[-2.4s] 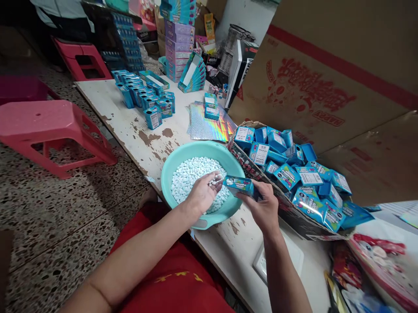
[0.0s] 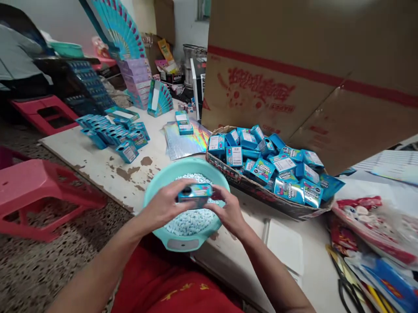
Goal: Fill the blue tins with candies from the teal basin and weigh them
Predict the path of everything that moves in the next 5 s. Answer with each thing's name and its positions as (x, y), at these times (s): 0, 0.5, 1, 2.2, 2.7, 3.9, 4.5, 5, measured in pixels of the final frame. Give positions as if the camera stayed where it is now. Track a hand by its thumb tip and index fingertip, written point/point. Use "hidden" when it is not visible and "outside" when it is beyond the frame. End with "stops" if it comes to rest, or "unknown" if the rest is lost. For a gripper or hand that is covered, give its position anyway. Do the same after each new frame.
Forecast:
blue candy tin: (195, 194) (126, 163) (130, 163) stops
blue candy tin: (262, 172) (262, 172) (268, 167) (194, 203) (193, 199) (208, 194) (212, 190) (192, 203)
left hand: (194, 200)/(195, 183) (129, 166)/(121, 158) (178, 178)/(179, 169) (179, 175)/(178, 178) (183, 168)/(181, 177) (194, 177)/(193, 184) (201, 224)/(199, 221) (178, 173)/(179, 178)
right hand: (207, 202)/(211, 187) (269, 179)/(255, 169) (260, 170)/(266, 162) (189, 207)/(193, 195) (186, 204)/(191, 193) (203, 195)/(208, 184) (208, 192)/(214, 183) (186, 208)/(190, 196)

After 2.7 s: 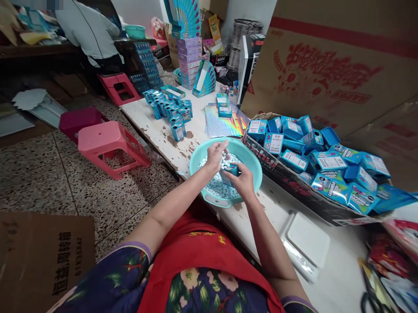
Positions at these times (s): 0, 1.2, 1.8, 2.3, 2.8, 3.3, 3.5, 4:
blue candy tin: (230, 170) (243, 169) (247, 168) (229, 172) (226, 171) (232, 170) (230, 169) (236, 169)
left hand: (230, 140)/(225, 148) (235, 151)/(231, 158) (231, 193)/(229, 191) (225, 143)/(223, 148) (228, 144)/(223, 150) (231, 144)/(226, 152) (233, 143)/(227, 151) (237, 140)/(232, 150)
right hand: (224, 171)/(229, 164) (239, 168)/(244, 161) (244, 167)/(250, 162) (224, 174)/(228, 166) (222, 172)/(226, 165) (225, 171)/(230, 164) (226, 171)/(230, 164) (231, 172)/(235, 165)

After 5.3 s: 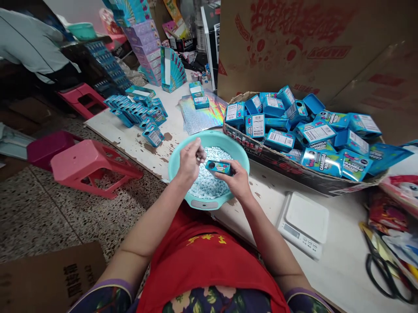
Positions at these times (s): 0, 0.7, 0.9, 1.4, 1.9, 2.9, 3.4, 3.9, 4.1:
blue candy tin: (219, 168) (227, 163) (227, 163) (213, 170) (214, 170) (229, 172) (318, 207) (318, 211) (318, 211)
left hand: (202, 140)/(202, 152) (216, 189)/(211, 183) (213, 174)/(210, 176) (198, 141)/(196, 151) (202, 135)/(201, 151) (194, 137)/(192, 148) (226, 189)/(228, 184) (208, 191)/(204, 191) (209, 184)/(206, 182)
right hand: (215, 173)/(219, 162) (223, 165)/(229, 156) (223, 166)/(228, 157) (206, 174)/(210, 164) (209, 174)/(212, 164) (226, 174)/(230, 161) (320, 209)/(331, 206) (299, 167)/(310, 149) (295, 173)/(307, 149)

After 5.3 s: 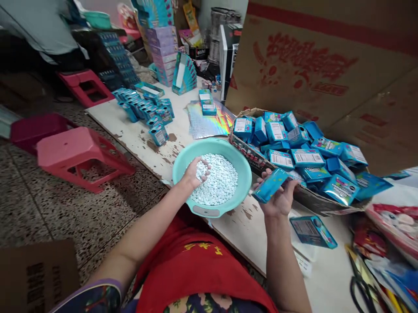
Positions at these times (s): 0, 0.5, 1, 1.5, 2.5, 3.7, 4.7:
blue candy tin: (271, 186) (220, 176) (220, 180) (221, 178) (226, 177) (231, 175) (220, 177)
left hand: (203, 158)/(205, 163) (200, 158)/(201, 163) (202, 147)/(203, 156) (217, 148)/(211, 156) (229, 155)/(224, 163) (221, 169)/(215, 166) (220, 148)/(214, 152)
right hand: (291, 176)/(271, 172) (232, 165)/(227, 163) (214, 178)/(219, 171) (212, 181)/(219, 172) (215, 181)/(223, 170) (225, 178)/(231, 170) (213, 179)/(220, 172)

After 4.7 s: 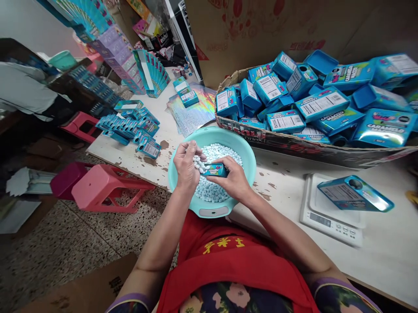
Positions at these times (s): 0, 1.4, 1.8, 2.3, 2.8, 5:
blue candy tin: (214, 170) (223, 168) (223, 168) (230, 169) (257, 174) (272, 182)
left hand: (197, 140)/(195, 147) (212, 162)/(212, 155) (219, 172)/(219, 153) (191, 161)/(197, 155) (217, 198)/(219, 196) unknown
right hand: (207, 176)/(212, 165) (214, 174)/(219, 163) (217, 174)/(218, 164) (224, 180)/(230, 164) (252, 182)/(261, 167) (352, 196)/(392, 194)

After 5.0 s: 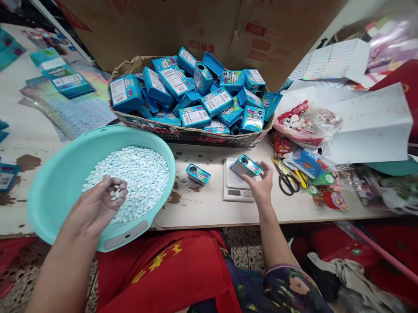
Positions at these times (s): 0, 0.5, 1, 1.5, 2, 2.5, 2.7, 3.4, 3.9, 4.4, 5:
blue candy tin: (246, 168) (137, 178) (123, 175) (158, 164) (253, 165) (250, 169) (250, 169) (252, 170) (157, 183) (129, 191) (131, 189)
handful of white candies: hidden (133, 183) (117, 185) (111, 192) (100, 198) (101, 199) (98, 198) (102, 205) (43, 204) (38, 198) (48, 196)
right hand: (244, 172)/(261, 164) (159, 176)/(143, 169) (135, 174)/(118, 168) (152, 174)/(157, 158) (251, 168)/(261, 164) (294, 178)/(286, 173) (292, 180)/(281, 176) (251, 174)/(258, 167) (148, 199)/(157, 185) (114, 206)/(125, 191) (118, 202)/(128, 192)

